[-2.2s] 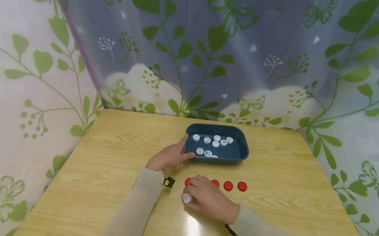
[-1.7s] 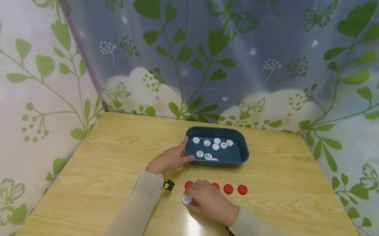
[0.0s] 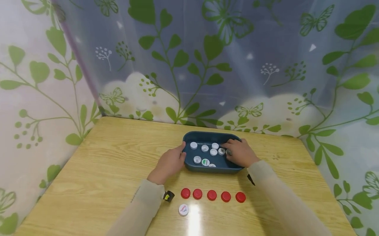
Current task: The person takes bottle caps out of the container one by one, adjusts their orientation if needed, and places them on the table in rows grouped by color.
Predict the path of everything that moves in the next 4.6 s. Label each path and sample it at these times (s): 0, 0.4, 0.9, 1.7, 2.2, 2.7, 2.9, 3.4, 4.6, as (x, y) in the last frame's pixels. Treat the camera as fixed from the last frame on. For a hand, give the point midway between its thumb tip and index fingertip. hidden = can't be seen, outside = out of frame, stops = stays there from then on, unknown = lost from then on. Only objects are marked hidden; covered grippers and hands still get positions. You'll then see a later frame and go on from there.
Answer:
white bottle cap with gray square code: (229, 152) (228, 151) (228, 150) (224, 150) (199, 218) (200, 215) (199, 214) (198, 212) (197, 211)
right hand: (222, 149) (222, 150) (222, 149) (216, 151) (196, 216) (197, 213) (196, 212) (196, 210) (219, 152)

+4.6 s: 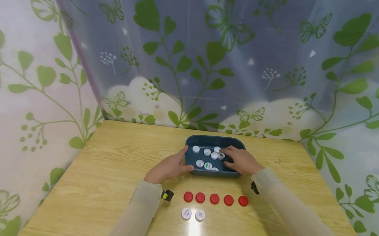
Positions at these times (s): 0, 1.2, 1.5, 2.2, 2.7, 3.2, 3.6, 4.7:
white bottle cap with gray square code: (221, 155) (223, 156) (228, 157) (218, 217) stops
right hand: (220, 155) (221, 156) (225, 159) (215, 214) (213, 214) (226, 173) (217, 161) (211, 163)

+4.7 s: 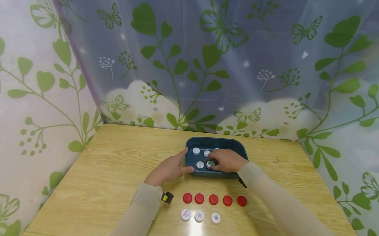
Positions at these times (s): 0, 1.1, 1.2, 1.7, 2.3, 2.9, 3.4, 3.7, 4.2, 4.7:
white bottle cap with green print: (210, 165) (226, 151) (230, 149) (230, 199) (232, 217) stops
white bottle cap with gray square code: (215, 170) (215, 170) (215, 170) (215, 170) (215, 170) (215, 170) (215, 170) (213, 172) (214, 171) (223, 160)
right hand: (209, 164) (224, 151) (226, 150) (227, 195) (228, 214) (229, 188) (219, 165) (212, 170) (210, 170) (220, 160)

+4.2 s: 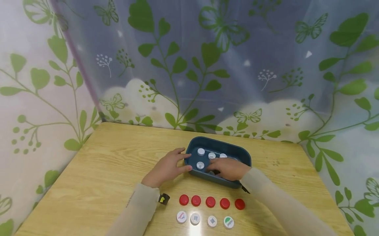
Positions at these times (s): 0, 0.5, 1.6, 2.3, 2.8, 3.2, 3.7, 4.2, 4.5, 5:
white bottle cap with gray square code: (212, 172) (222, 162) (243, 217) (244, 219) stops
dark teal plastic container: (218, 162) (212, 157) stops
right hand: (208, 172) (218, 161) (238, 212) (238, 217) (239, 217) (238, 217) (236, 218) (241, 203) (241, 170) (218, 154)

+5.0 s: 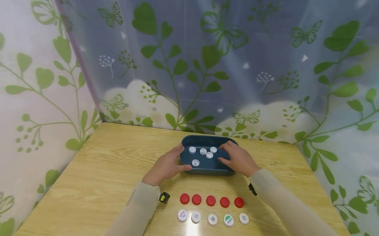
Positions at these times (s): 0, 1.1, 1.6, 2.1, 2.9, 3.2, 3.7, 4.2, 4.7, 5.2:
white bottle cap with teal lettering: (210, 155) (208, 158) (212, 161) (214, 158) (215, 156) (218, 147) (230, 184) (204, 233) outside (182, 235)
right hand: (217, 153) (209, 157) (210, 160) (211, 158) (212, 155) (215, 148) (225, 182) (198, 228) (183, 235) (182, 234)

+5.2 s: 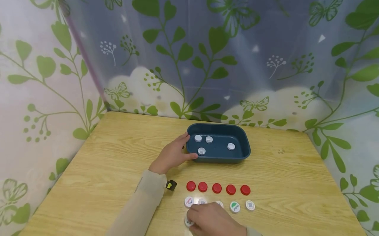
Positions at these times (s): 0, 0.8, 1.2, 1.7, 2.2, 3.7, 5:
white bottle cap: (231, 146) (231, 146) (231, 146) (231, 146) (231, 146) (231, 147) (232, 190)
right hand: (189, 221) (188, 223) (186, 223) (205, 178) (227, 146) (226, 146) (224, 188)

